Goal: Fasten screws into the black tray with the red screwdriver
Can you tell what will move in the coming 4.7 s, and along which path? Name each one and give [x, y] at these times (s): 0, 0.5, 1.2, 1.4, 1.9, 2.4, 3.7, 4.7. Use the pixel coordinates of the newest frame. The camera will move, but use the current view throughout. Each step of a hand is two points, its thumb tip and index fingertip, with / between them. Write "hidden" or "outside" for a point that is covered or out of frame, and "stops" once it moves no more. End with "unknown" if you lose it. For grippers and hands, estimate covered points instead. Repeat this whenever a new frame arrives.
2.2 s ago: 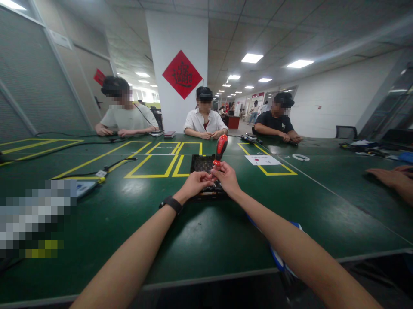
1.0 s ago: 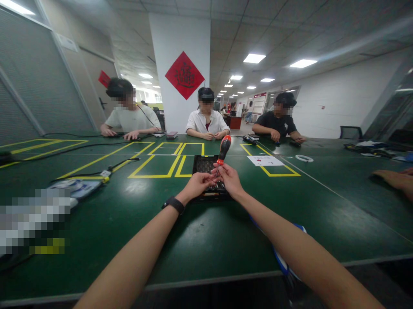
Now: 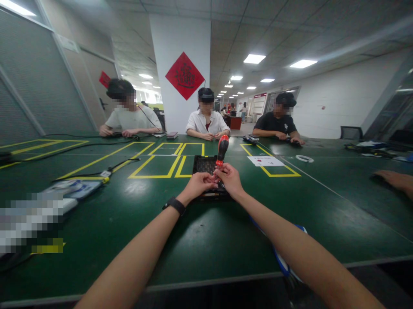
red and black screwdriver: [221, 153] [220, 152] [219, 151] [219, 151] [218, 152] [219, 152] [219, 153] [229, 162]
left hand: [217, 186]/[215, 183] [217, 183]/[216, 184] [216, 184]/[218, 183] [216, 184]/[217, 183] [216, 185]/[214, 185] [216, 184]/[215, 184] [216, 183]/[216, 184] [204, 175]/[209, 170]

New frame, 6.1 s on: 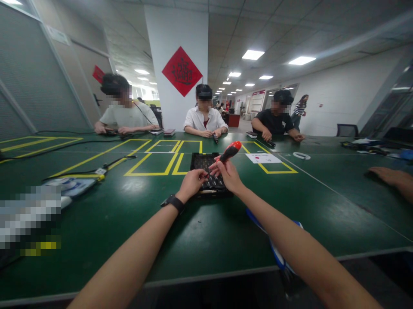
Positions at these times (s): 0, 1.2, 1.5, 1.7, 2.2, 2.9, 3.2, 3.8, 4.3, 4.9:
red and black screwdriver: [226, 155] [234, 157] [236, 158] [236, 156] [236, 156] [236, 156] [232, 154] [224, 151] stops
left hand: [208, 180]/[208, 178] [212, 173]/[215, 188] [212, 173]/[215, 188] [212, 173]/[215, 187] [212, 173]/[216, 187] [219, 181]/[216, 184] stops
right hand: [221, 163]/[217, 160] [229, 162]/[226, 164] [231, 161]/[227, 163] [231, 161]/[228, 163] [232, 161]/[228, 163] [231, 162]/[227, 162] [227, 162]/[223, 160] [224, 164]/[218, 159] stops

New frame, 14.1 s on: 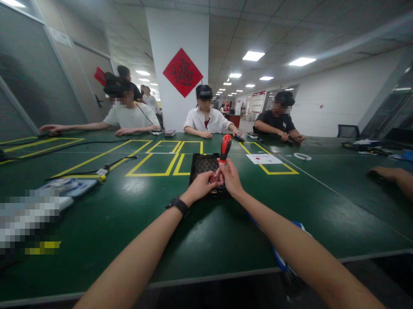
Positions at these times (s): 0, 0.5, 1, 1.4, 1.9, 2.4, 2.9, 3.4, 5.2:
red and black screwdriver: [225, 151] [225, 151] [225, 152] [226, 152] [224, 151] [225, 152] [226, 152] [226, 152] [188, 170]
black tray: [210, 175] [210, 175] [210, 175] [210, 175] [210, 175] [210, 175] [210, 175] [210, 175] [311, 192]
left hand: [220, 184]/[217, 182] [220, 182]/[218, 182] [218, 181]/[219, 184] [219, 183]/[216, 182] [219, 182]/[219, 182] [217, 182]/[218, 183] [220, 183]/[217, 182] [219, 179]/[219, 182] [188, 178]/[184, 183]
right hand: [223, 165]/[219, 161] [224, 164]/[220, 161] [225, 163]/[219, 161] [223, 164]/[220, 161] [224, 165]/[220, 161] [225, 163]/[219, 160] [223, 165]/[221, 162] [225, 163]/[221, 160] [330, 185]/[329, 187]

